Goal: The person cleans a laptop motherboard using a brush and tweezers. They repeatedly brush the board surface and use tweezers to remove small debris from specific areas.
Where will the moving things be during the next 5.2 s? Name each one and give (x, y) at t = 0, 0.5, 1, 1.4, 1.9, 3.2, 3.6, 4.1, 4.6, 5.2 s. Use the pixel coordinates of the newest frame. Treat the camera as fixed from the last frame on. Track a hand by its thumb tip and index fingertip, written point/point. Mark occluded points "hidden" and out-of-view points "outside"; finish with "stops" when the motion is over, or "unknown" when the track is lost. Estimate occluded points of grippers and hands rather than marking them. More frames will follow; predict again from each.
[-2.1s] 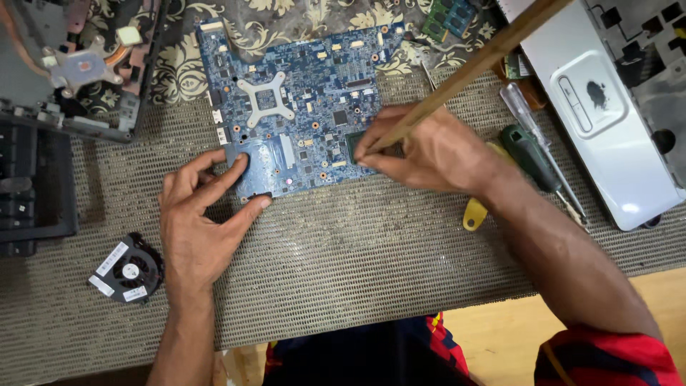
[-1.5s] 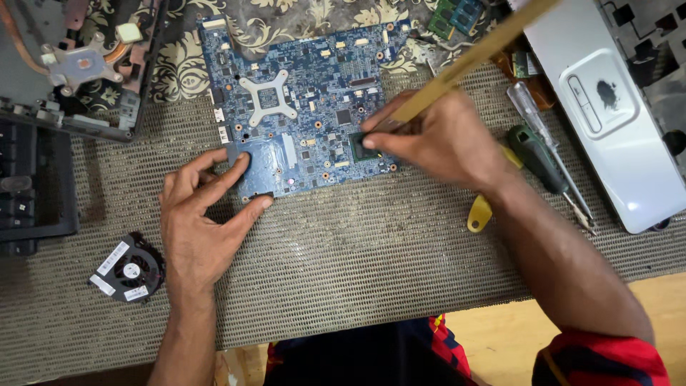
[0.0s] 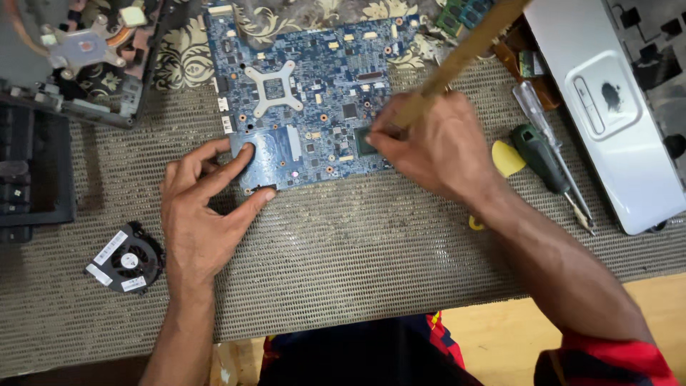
long wooden-handled brush: (463, 58) (364, 58) (297, 191) (294, 201) (294, 176) (295, 160) (295, 184) (299, 138) (291, 165) (291, 165)
right hand: (378, 130)/(380, 132) (398, 131)/(388, 132) (404, 140)/(386, 140) (402, 140)/(386, 145) (401, 138)/(384, 140) (408, 139)/(393, 141) (404, 146)/(385, 147) (406, 137)/(396, 135) (404, 142)/(389, 142) (404, 139)/(394, 142)

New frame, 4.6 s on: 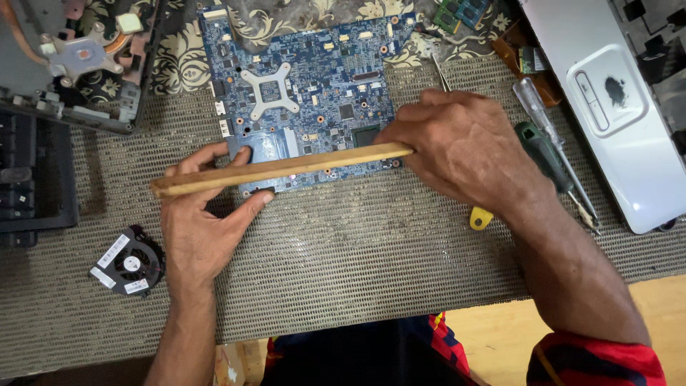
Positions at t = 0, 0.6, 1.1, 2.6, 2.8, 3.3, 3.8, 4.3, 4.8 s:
long wooden-handled brush: (287, 167) (287, 167) (283, 173) (263, 160) (259, 167) (252, 168) (257, 171) (443, 40) (524, 52)
right hand: (400, 142)/(386, 142) (400, 139)/(390, 142) (402, 144)/(392, 150) (379, 140)/(370, 141) (371, 141)/(363, 141) (366, 133)/(363, 134) (377, 137)/(367, 139) (382, 116)/(374, 125) (373, 136)/(370, 122)

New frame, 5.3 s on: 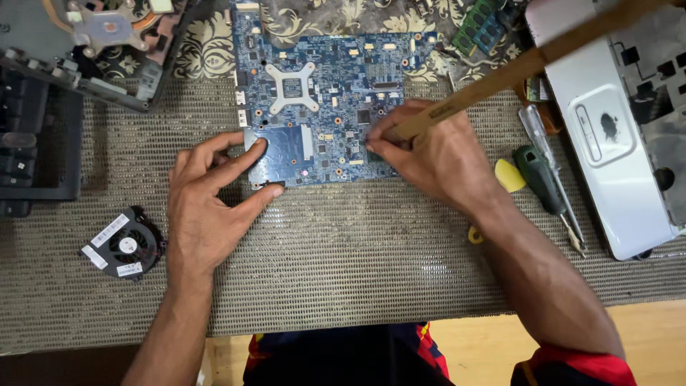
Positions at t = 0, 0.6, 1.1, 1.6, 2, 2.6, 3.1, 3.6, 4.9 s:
long wooden-handled brush: (517, 71) (477, 72) (548, 140) (466, 271) (482, 257) (551, 120) (524, 75) (486, 76) (492, 190)
right hand: (373, 145)/(372, 139) (380, 139)/(378, 136) (405, 133)/(399, 120) (389, 150)/(373, 152) (394, 143)/(381, 154) (412, 159)/(407, 141) (378, 141)/(380, 138) (379, 140)/(380, 138) (403, 146)/(390, 142)

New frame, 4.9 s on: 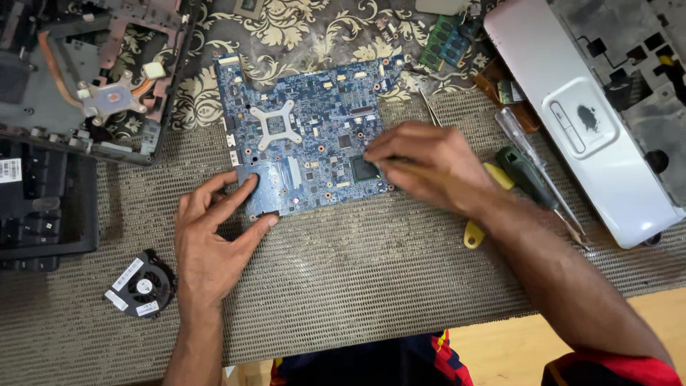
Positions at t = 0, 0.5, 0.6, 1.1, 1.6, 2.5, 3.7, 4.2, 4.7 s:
long wooden-handled brush: (472, 195) (469, 276) (475, 258) (446, 216) (520, 164) hidden (266, 131) (260, 136) (267, 145)
right hand: (381, 164)/(369, 162) (388, 181)/(366, 178) (385, 175)/(362, 174) (356, 157)/(344, 157) (370, 163)/(364, 151) (378, 175)/(398, 167) (364, 158)/(377, 149) (360, 158)/(381, 147) (368, 162)/(388, 152)

